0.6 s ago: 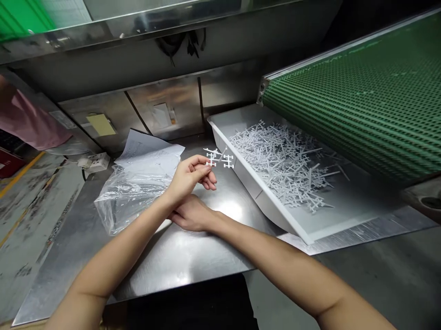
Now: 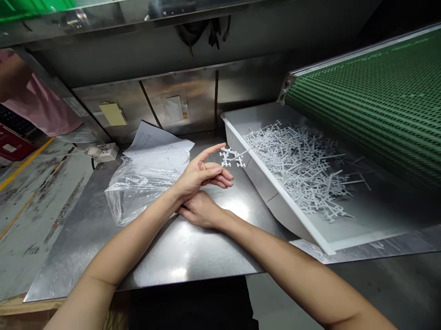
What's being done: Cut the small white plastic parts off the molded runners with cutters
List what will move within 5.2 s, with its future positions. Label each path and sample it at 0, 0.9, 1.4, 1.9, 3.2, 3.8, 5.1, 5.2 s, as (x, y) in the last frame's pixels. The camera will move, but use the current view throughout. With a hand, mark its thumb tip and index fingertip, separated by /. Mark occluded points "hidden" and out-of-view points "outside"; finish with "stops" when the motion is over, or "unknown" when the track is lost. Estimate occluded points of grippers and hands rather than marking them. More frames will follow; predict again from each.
white plastic runner with small parts: (238, 159) (223, 170) stops
white plastic runner with small parts: (227, 157) (217, 171) (217, 173) (218, 169) (166, 200) (164, 210) (150, 204) (165, 211)
small black metal cutters: hidden hidden (170, 205) (169, 205) (168, 196) (168, 204) (172, 207) (178, 197)
left hand: (229, 168)/(225, 146) (221, 172)/(222, 156) (216, 181)/(222, 169) (216, 180)/(227, 164) unknown
right hand: (176, 207)/(175, 204) (175, 207)/(174, 206) (172, 209)/(171, 205) (172, 209)/(174, 207) (171, 196)/(169, 200) (169, 211)/(169, 208) (177, 212)/(168, 208) (179, 203)/(174, 200)

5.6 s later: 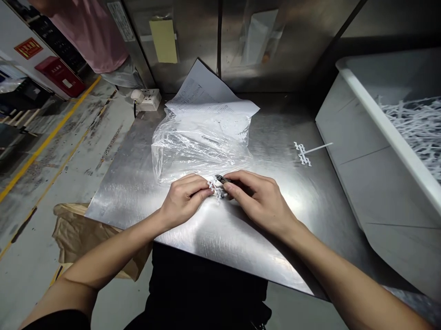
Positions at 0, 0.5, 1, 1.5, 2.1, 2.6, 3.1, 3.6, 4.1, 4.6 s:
white plastic runner with small parts: (216, 190) (217, 191) (218, 190) (217, 191) (219, 193) (219, 193) (220, 192) (212, 186) (208, 183) (213, 181)
left hand: (215, 189)/(219, 193) (215, 191)/(221, 195) (215, 191)/(222, 192) (216, 192)/(220, 194) (214, 191)/(217, 192) (213, 191)/(218, 191) (214, 194)/(219, 190) (206, 186)/(209, 193) (202, 180)/(205, 188) (204, 181)/(208, 184)

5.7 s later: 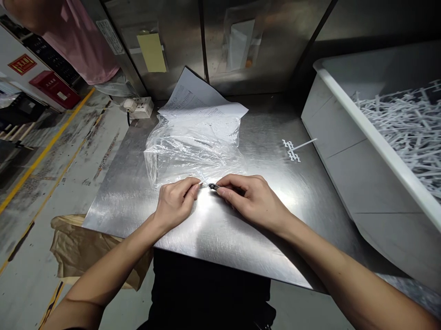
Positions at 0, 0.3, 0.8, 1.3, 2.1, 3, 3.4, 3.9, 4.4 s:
white plastic runner with small parts: (205, 185) (207, 185) (214, 191) (212, 192) (216, 195) (216, 194) (206, 186) stops
small black metal cutters: (213, 187) (217, 180) (215, 179) (215, 181) (218, 178) (214, 183) stops
left hand: (197, 185)/(202, 187) (198, 186)/(202, 189) (203, 194)/(209, 196) (203, 197)/(208, 198) (207, 194)/(211, 195) (207, 195)/(211, 194) (196, 188)/(200, 197) (195, 188)/(197, 198) (196, 183)/(199, 189)
right hand: (218, 188)/(215, 193) (219, 182)/(217, 188) (219, 181)/(215, 184) (218, 184)/(213, 184) (220, 180)/(218, 185) (217, 183)/(216, 190) (221, 181)/(217, 183) stops

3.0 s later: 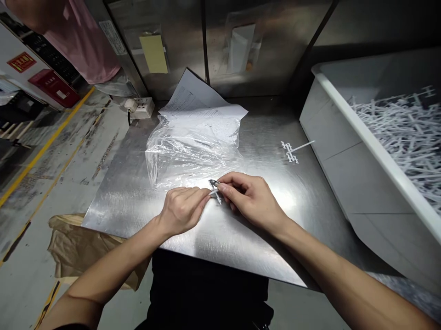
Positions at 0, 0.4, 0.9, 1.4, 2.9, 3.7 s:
white plastic runner with small parts: (216, 194) (206, 186) (206, 187) (206, 185) (195, 185) (192, 173)
small black metal cutters: (214, 183) (217, 180) (215, 183) (214, 181) (209, 187) (219, 168)
left hand: (207, 195)/(211, 194) (196, 188)/(200, 197) (195, 188)/(197, 198) (196, 183)/(199, 189) (194, 186)/(194, 189) (193, 177)/(189, 178)
right hand: (217, 184)/(216, 190) (221, 181)/(217, 183) (222, 184)/(215, 183) (221, 182)/(215, 185) (214, 191)/(210, 189) (219, 170)/(219, 173)

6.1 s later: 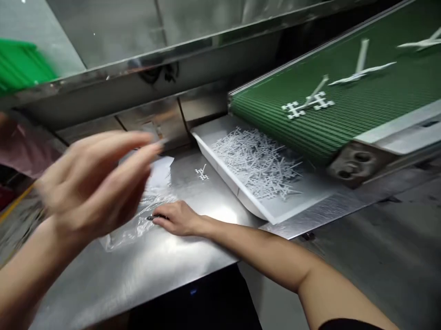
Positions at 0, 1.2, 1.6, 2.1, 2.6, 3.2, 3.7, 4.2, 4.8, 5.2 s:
white plastic runner with small parts: (158, 145) (141, 231) (157, 227) (157, 228) (158, 228) (157, 226) (158, 226) (157, 227) (148, 225) (147, 224)
left hand: (174, 159)/(193, 138) (134, 233)/(139, 235) (150, 231)/(155, 232) (153, 233)/(154, 234) (154, 233)/(154, 234) (148, 233)/(154, 230) (149, 233)/(154, 229) (150, 231)/(153, 230) (139, 229)/(145, 230) (140, 230)/(146, 233)

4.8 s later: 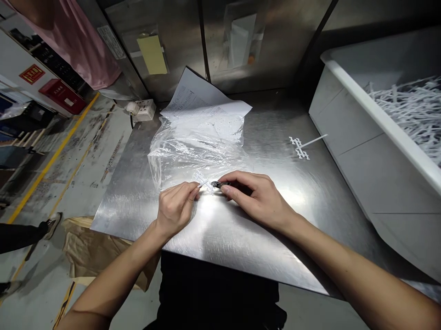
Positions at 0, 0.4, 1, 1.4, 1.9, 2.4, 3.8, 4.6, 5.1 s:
white plastic runner with small parts: (207, 187) (206, 186) (205, 186) (205, 188) (207, 186) (216, 195) (217, 196) (220, 195) (209, 188)
left hand: (196, 188)/(202, 192) (196, 189)/(201, 195) (198, 188)/(200, 191) (197, 188)/(200, 191) (199, 189)/(201, 193) (206, 198)/(210, 201) (206, 198)/(209, 202) (211, 198)/(212, 200) (198, 193)/(203, 202)

